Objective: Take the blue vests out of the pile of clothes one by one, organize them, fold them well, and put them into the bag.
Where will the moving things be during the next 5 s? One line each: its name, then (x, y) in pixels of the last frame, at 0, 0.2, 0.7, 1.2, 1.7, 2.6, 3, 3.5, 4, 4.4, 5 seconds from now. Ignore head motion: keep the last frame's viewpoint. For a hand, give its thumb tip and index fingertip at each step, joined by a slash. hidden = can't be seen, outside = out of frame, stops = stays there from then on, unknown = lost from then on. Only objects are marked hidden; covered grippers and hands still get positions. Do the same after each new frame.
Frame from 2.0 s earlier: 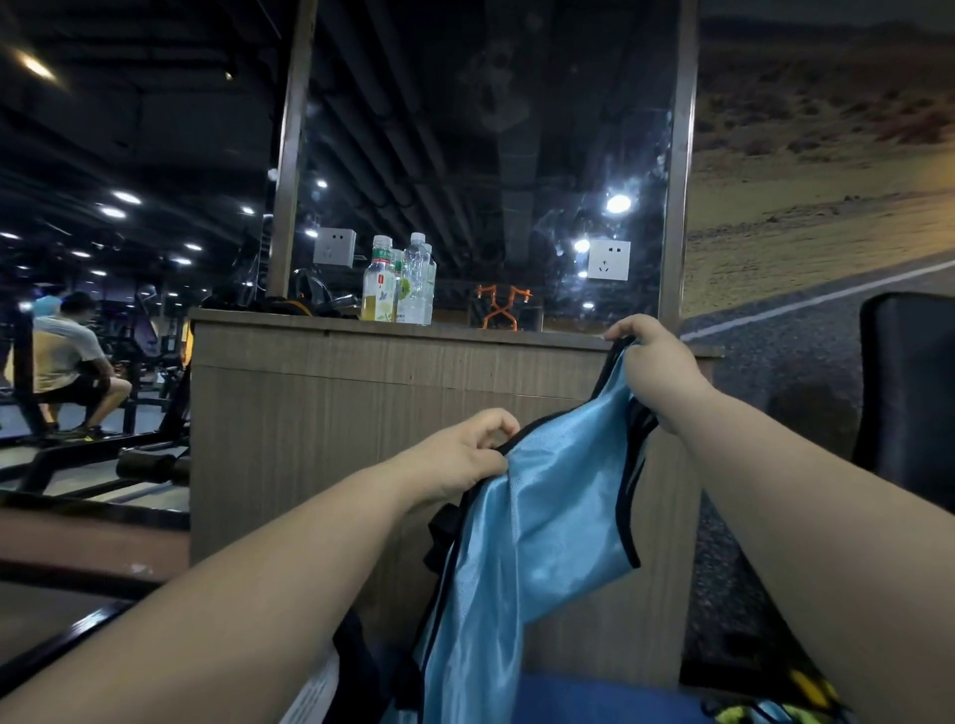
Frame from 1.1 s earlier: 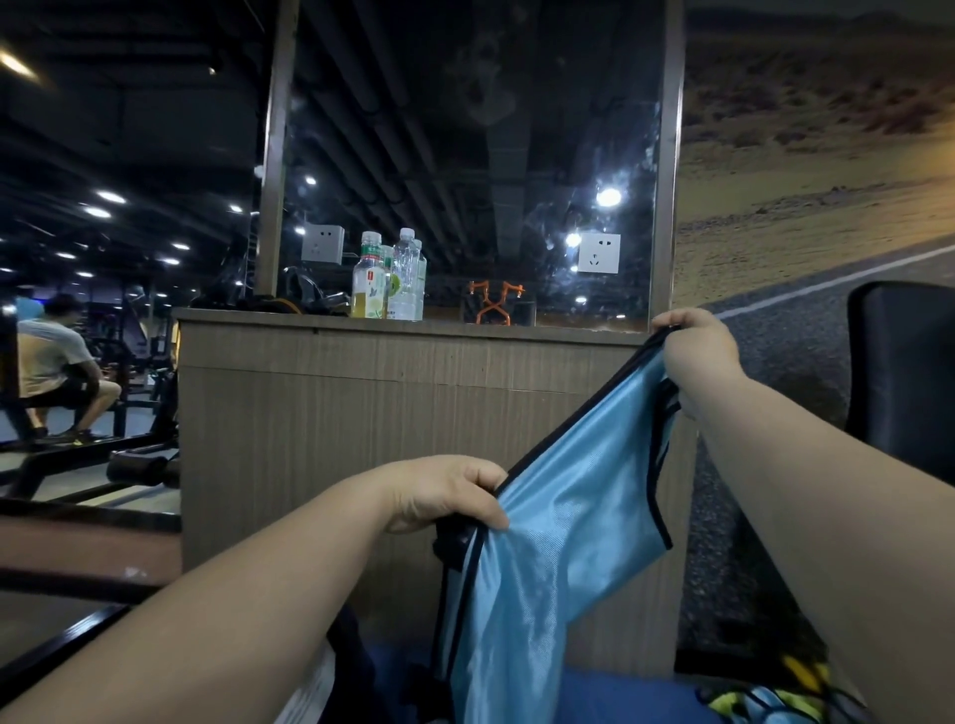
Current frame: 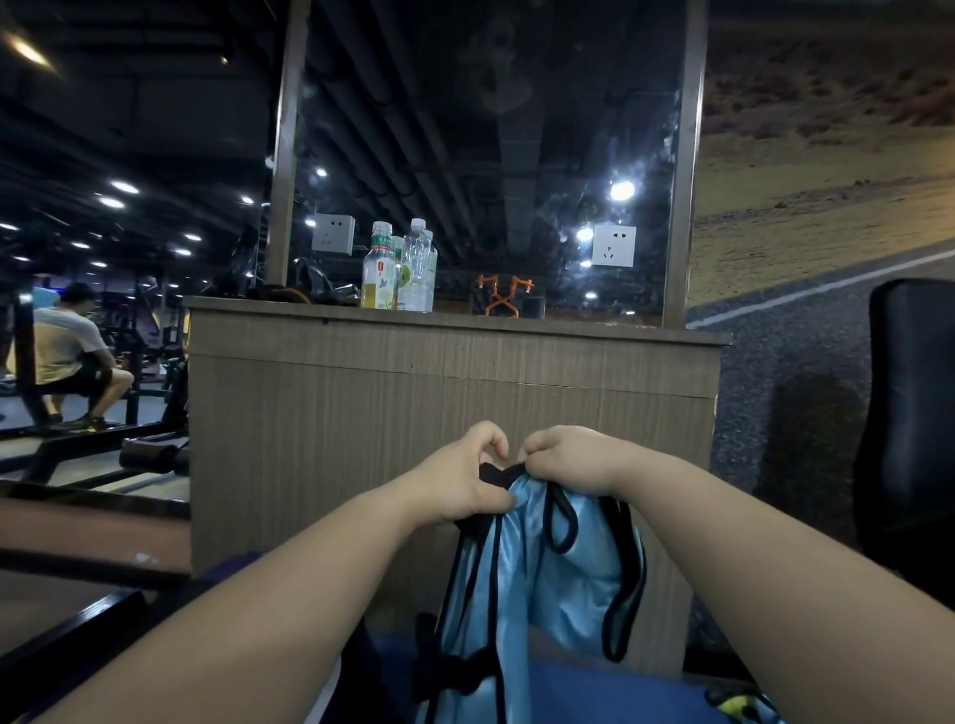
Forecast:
light blue vest with black trim: (530, 582) (531, 579) (513, 570) (511, 566) (527, 569) (515, 576) (521, 585) (546, 583) (545, 588) (535, 595) (569, 643)
left hand: (518, 499)/(510, 459) (518, 514)/(507, 467) (494, 541)/(499, 476) (465, 512)/(487, 520) (555, 526)/(531, 522) (466, 554)/(471, 559) (489, 578)/(489, 566) (519, 597)/(502, 573) (542, 567)/(511, 568) (489, 577)/(490, 566) (488, 544)/(505, 532)
right hand: (524, 470)/(520, 481) (515, 492)/(518, 478) (540, 473)/(542, 451) (549, 465)/(556, 435) (534, 454)/(551, 426) (581, 464)/(607, 446) (571, 444)/(593, 427) (567, 442)/(587, 421) (573, 424)/(587, 413) (590, 439)/(608, 429) (609, 519)/(600, 485)

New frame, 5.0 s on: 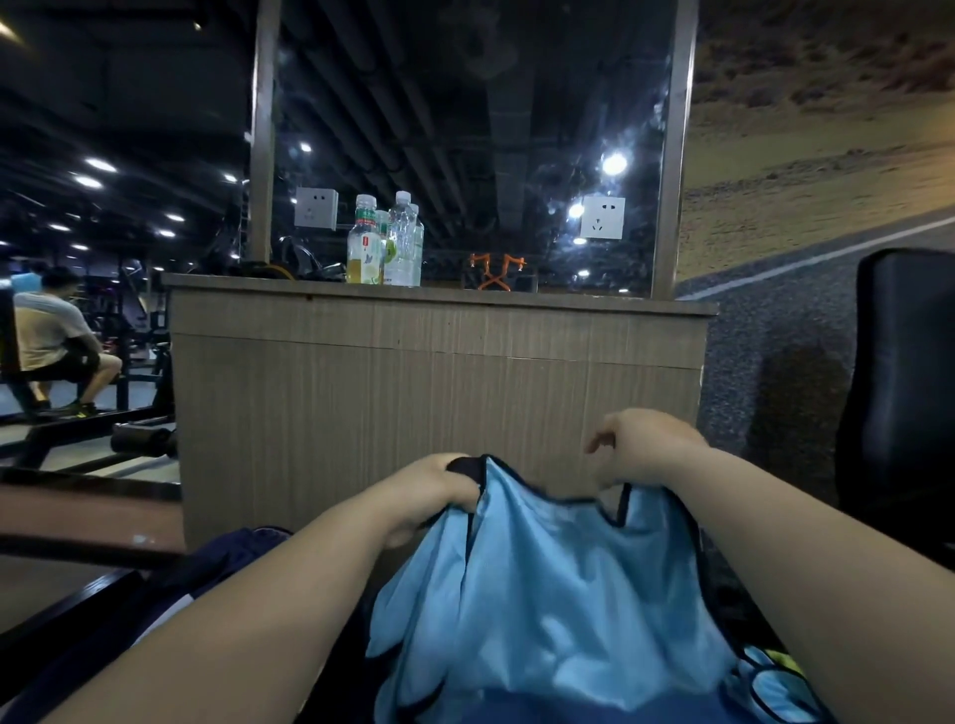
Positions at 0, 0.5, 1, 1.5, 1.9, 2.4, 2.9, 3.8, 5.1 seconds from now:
light blue vest with black trim: (552, 605) (516, 609) (511, 619) (500, 633) (521, 610) (520, 603) (521, 622) (492, 711) outside
left hand: (472, 513)/(489, 500) (496, 507)/(514, 496) (496, 517)/(525, 512) (494, 574)/(521, 521) (518, 531)/(474, 462) (445, 558)/(472, 555) (450, 543)/(452, 549) (380, 568)/(383, 567) outside/(626, 694)
right hand: (593, 486)/(585, 454) (523, 490)/(492, 464) (496, 531)/(480, 482) (490, 546)/(472, 512) (487, 504)/(504, 497) (499, 483)/(531, 491) (534, 496)/(575, 517) (593, 559)/(624, 579) (741, 664)/(741, 670)

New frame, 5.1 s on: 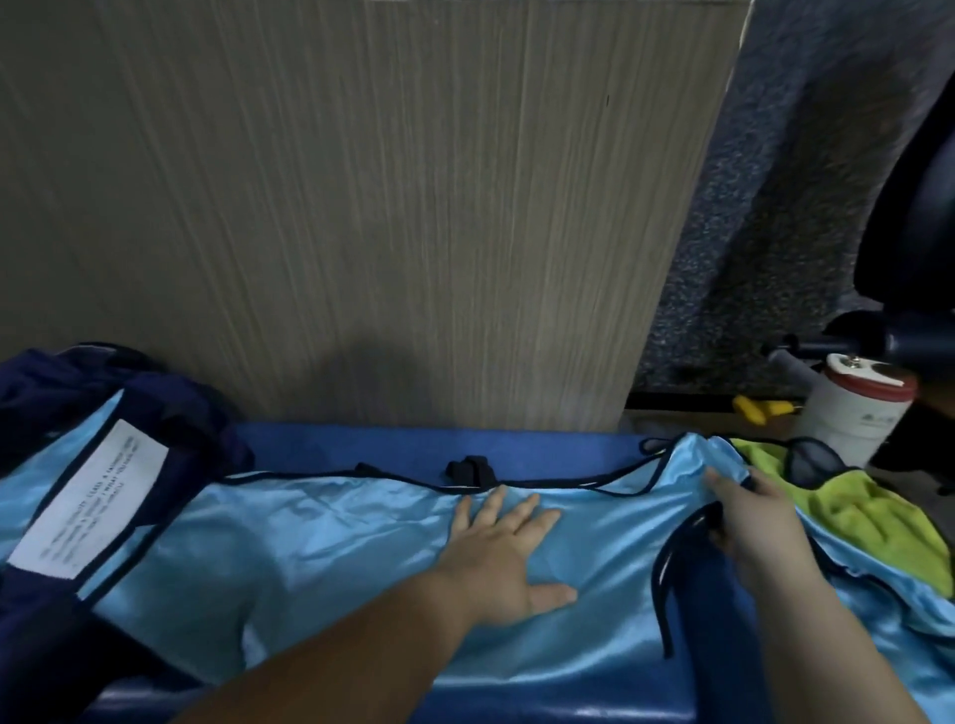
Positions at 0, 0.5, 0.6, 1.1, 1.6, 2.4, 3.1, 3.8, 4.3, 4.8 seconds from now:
light blue vest with black trim: (425, 560) (452, 551) (450, 547) (447, 555) (443, 575) (402, 575) (399, 571) (403, 571) (514, 568) (514, 553)
left hand: (573, 589)/(558, 501) (603, 623)/(592, 489) (598, 627)/(594, 490) (571, 489)/(566, 493) (478, 487)/(469, 487) (487, 559)/(492, 544) (496, 550)/(488, 478) (514, 538)/(483, 477) (556, 482)/(545, 480) (547, 453)/(538, 468)
right hand: (704, 465)/(703, 472) (773, 435)/(746, 441) unknown

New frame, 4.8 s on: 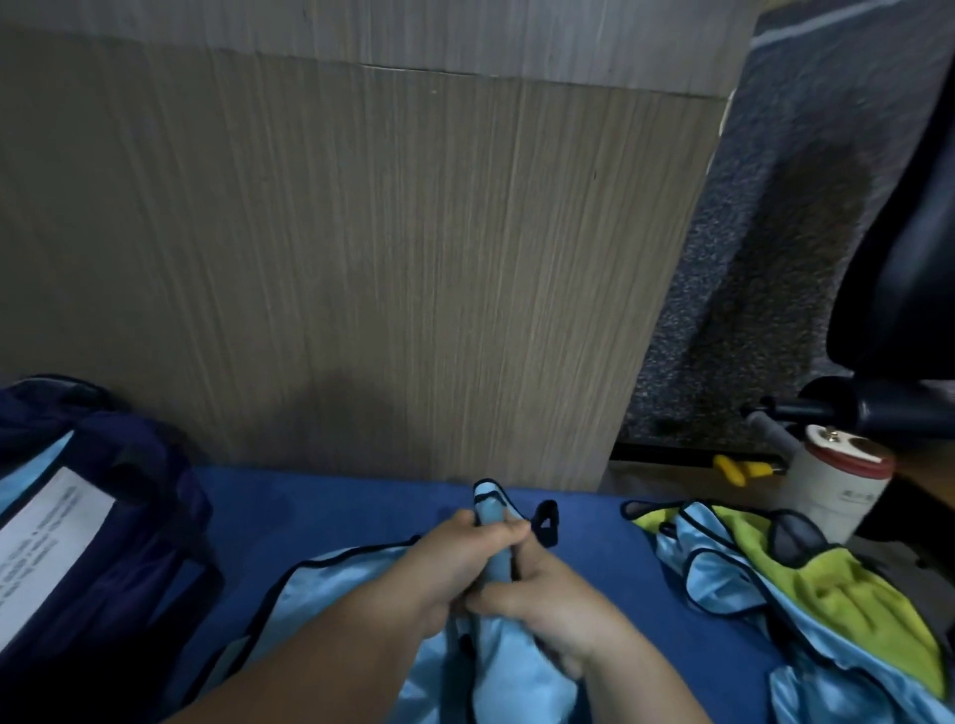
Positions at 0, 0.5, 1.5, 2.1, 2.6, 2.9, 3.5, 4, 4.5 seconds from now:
light blue vest with black trim: (485, 634) (481, 610) (422, 634) (411, 648) (368, 683) (374, 668) (427, 626) (420, 622) (426, 589)
left hand: (525, 520)/(515, 535) (469, 482)/(497, 519) (386, 584)/(408, 553) (384, 625)/(339, 527) (285, 690)/(348, 563) (339, 644)/(346, 605) (345, 639)/(378, 571) (263, 663)/(347, 640) (323, 653)/(343, 636)
right hand: (465, 610)/(457, 529) (506, 536)/(506, 507) (441, 710)/(456, 542) (446, 611)/(449, 555) (413, 627)/(416, 565) (452, 600)/(467, 575) (529, 594)/(496, 581) (532, 704)/(485, 669) (514, 593)/(532, 626)

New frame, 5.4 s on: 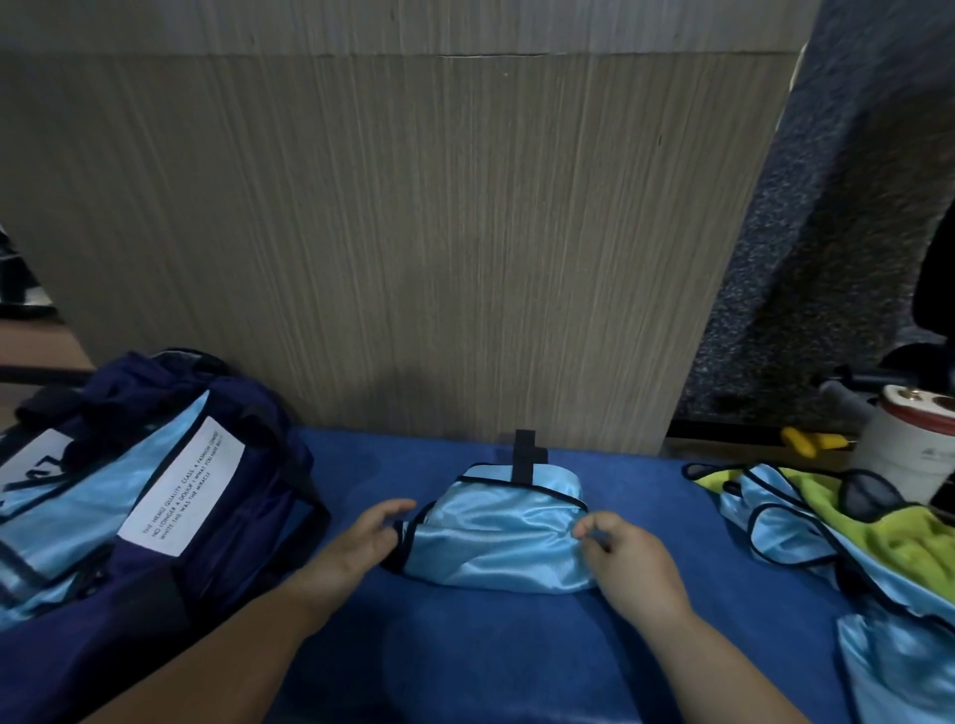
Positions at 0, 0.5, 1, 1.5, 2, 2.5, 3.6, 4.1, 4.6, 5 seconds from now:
light blue vest with black trim: (500, 530) (503, 527) (502, 520) (496, 536) (506, 555) (528, 557) (497, 522) (234, 445) (79, 461) (128, 462)
left hand: (401, 521)/(405, 508) (418, 543)/(396, 495) (427, 594)/(437, 537) (417, 522)/(421, 514) (425, 508)/(415, 506) (517, 596)/(513, 527) (418, 549)/(447, 524) (126, 494)/(192, 480) (16, 506)/(60, 472) (138, 467)/(159, 412)
right hand: (587, 538)/(574, 537) (567, 610)/(563, 551) (582, 541)/(574, 544) (587, 508)/(594, 542) (579, 513)/(584, 528) (581, 513)/(609, 510) (561, 528)/(556, 506) (319, 430)/(326, 422) (151, 412)/(116, 401) (178, 420)/(210, 360)

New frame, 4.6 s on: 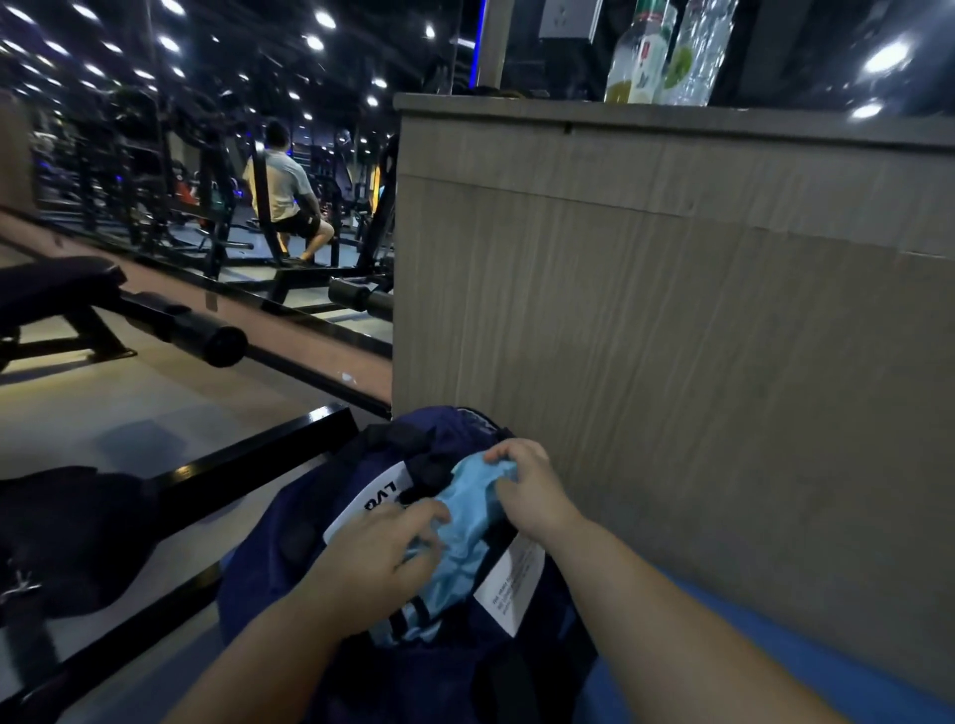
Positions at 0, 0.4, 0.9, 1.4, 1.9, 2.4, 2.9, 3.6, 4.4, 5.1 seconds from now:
light blue vest with black trim: (463, 515) (465, 508) (473, 513) (494, 514) (776, 597) stops
left hand: (438, 548)/(456, 523) (480, 528)/(497, 480) (495, 521)/(508, 490) (572, 544)/(548, 524) outside outside outside outside outside (823, 690)/(753, 625)
right hand: (503, 483)/(483, 465) (503, 490)/(530, 441) (560, 472)/(554, 492) (560, 557)/(552, 524) outside outside outside outside outside outside

